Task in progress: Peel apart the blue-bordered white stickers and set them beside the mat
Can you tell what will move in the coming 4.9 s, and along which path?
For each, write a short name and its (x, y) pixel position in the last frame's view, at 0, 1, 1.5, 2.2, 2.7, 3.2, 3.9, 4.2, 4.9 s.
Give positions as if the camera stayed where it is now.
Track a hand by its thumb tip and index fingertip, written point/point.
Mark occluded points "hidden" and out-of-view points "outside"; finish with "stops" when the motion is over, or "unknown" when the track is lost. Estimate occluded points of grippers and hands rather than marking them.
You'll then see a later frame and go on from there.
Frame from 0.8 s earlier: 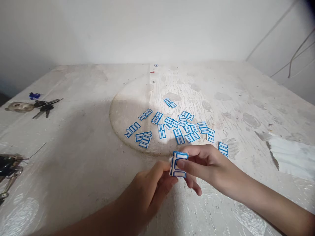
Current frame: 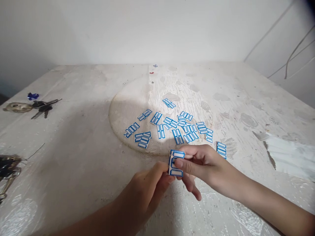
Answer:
stack of blue-bordered white stickers: (176, 164) (174, 163) (173, 164) (175, 172) (169, 175) (162, 164) (162, 166) (161, 160) (164, 157)
blue-bordered white sticker sheet: (169, 103) (169, 103) (169, 103) (169, 103) (169, 103) (163, 101) (159, 98) (178, 111) (194, 137)
right hand: (174, 162)/(181, 178) (173, 160)/(165, 150) (170, 163)/(168, 151) (172, 169)/(172, 172) (176, 154)/(168, 149) (160, 106)/(161, 105) (158, 104)/(153, 98) (172, 110)/(169, 108) (187, 139)/(181, 132)

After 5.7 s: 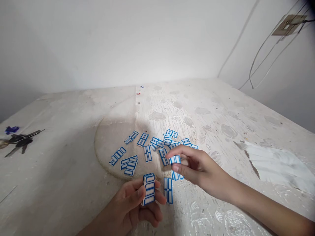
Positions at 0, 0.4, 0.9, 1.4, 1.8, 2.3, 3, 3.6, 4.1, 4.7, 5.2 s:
stack of blue-bordered white stickers: (149, 189) (149, 190) (149, 190) (156, 196) (160, 210) (160, 212) (162, 209) (148, 187) (150, 187) (150, 188) (143, 185)
blue-bordered white sticker sheet: (175, 161) (175, 169) (176, 170) (169, 186) (163, 209) (160, 209) (161, 209) hidden hidden hidden hidden
blue-bordered white sticker sheet: (164, 157) (164, 157) (164, 157) (164, 157) (164, 157) (164, 157) (164, 157) (165, 156) (165, 157) (162, 160) (163, 172)
left hand: (150, 186)/(159, 186) (148, 187)/(160, 188) (149, 187)/(161, 188) (155, 190)/(171, 200) (158, 205)/(176, 212) (161, 207)/(173, 215) (162, 203)/(172, 228) (154, 188)/(161, 195) (158, 190)/(163, 196) (157, 190)/(163, 196) (145, 185)/(156, 185)
right hand: (172, 166)/(167, 161) (173, 164)/(163, 163) (172, 166)/(167, 163) (173, 177)/(163, 172) (169, 198)/(158, 203) (169, 197)/(152, 195) (163, 198)/(162, 205) (168, 164)/(162, 152) (167, 165)/(163, 156) (166, 167)/(157, 165) (167, 179)/(154, 176)

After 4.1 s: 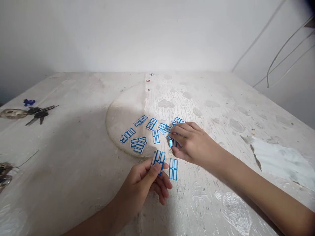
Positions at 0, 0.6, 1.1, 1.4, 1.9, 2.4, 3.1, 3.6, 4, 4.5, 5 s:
stack of blue-bordered white stickers: (158, 161) (159, 162) (153, 157) (152, 156) (153, 156) (150, 154) (147, 153) (149, 156) (158, 162) (157, 160) (155, 159)
blue-bordered white sticker sheet: (171, 141) (168, 143) (169, 152) (169, 152) (169, 161) (173, 164) (173, 169) (172, 166) (171, 167) (169, 162) (168, 160)
left hand: (166, 163)/(169, 170) (165, 163)/(169, 170) (155, 157)/(164, 159) (154, 158)/(163, 159) (155, 157)/(163, 155) (153, 154)/(162, 156) (149, 154)/(161, 157) (150, 156)/(163, 161) (161, 164)/(172, 160) (157, 165)/(168, 159) (157, 162)/(168, 155)
right hand: (174, 146)/(169, 139) (173, 147)/(165, 145) (174, 155)/(163, 152) (176, 155)/(164, 149) (176, 155)/(164, 148) (189, 172)/(176, 168) (184, 179)/(178, 183) (180, 181)/(174, 181) (181, 182)/(173, 182) (188, 160)/(185, 169) (177, 160)/(176, 175)

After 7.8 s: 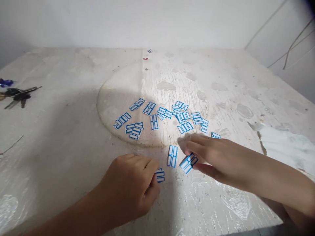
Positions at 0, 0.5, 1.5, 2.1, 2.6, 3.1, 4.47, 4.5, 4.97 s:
blue-bordered white sticker sheet: (188, 163) (190, 162) (168, 172) (164, 168) (158, 166) (158, 179) (158, 184) (158, 184) (160, 180)
left hand: (152, 178)/(151, 183) (150, 171)/(153, 172) (158, 177)/(165, 170) (155, 173)/(162, 166) (157, 175)/(160, 176) (156, 177)/(162, 183) (154, 191)/(158, 191) (154, 191)/(158, 191) (152, 182)/(150, 184)
right hand: (197, 161)/(183, 157) (200, 162)/(200, 166) (166, 173)/(170, 182) (172, 175)/(162, 175) (172, 177)/(167, 181) (171, 178)/(173, 193) (170, 185)/(170, 197) (170, 185)/(170, 198) (164, 173)/(168, 184)

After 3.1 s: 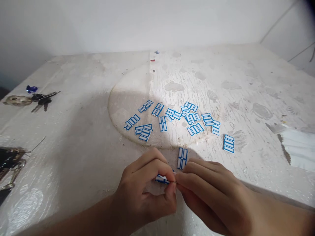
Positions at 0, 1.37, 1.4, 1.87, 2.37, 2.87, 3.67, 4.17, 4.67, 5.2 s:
blue-bordered white sticker sheet: (170, 182) (170, 186) (170, 186) (172, 183) (174, 178) (176, 174) (186, 158) (189, 155) (191, 155) (193, 151)
thin blue sticker strip: hidden hidden hidden hidden hidden hidden hidden (168, 157) (169, 159) (158, 161)
left hand: (168, 179)/(175, 186) (166, 193)/(170, 194) (166, 193)/(170, 194) (164, 183)/(162, 186) (166, 185)/(159, 191) (174, 177)/(169, 174) (166, 162)/(169, 165) (165, 159)/(167, 162) (163, 155)/(165, 164) (168, 162)/(157, 165)
right hand: (183, 181)/(185, 197) (183, 188)/(182, 201) (182, 189)/(183, 201) (176, 176)/(180, 187) (178, 183)/(183, 189) (189, 174)/(184, 181) (195, 149)/(196, 165) (195, 141)/(201, 160) (196, 141)/(203, 160) (199, 136)/(209, 156)

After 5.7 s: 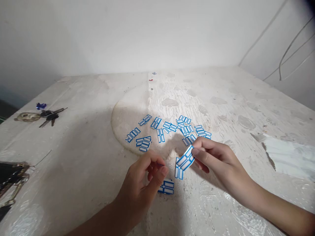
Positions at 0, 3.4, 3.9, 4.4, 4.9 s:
blue-bordered white sticker sheet: (186, 159) (196, 136) (210, 148) (201, 151) (188, 162)
right hand: (191, 147)/(199, 163) (203, 129)/(208, 142) (222, 133)/(215, 144) (210, 138)/(207, 147) (188, 160)/(189, 169)

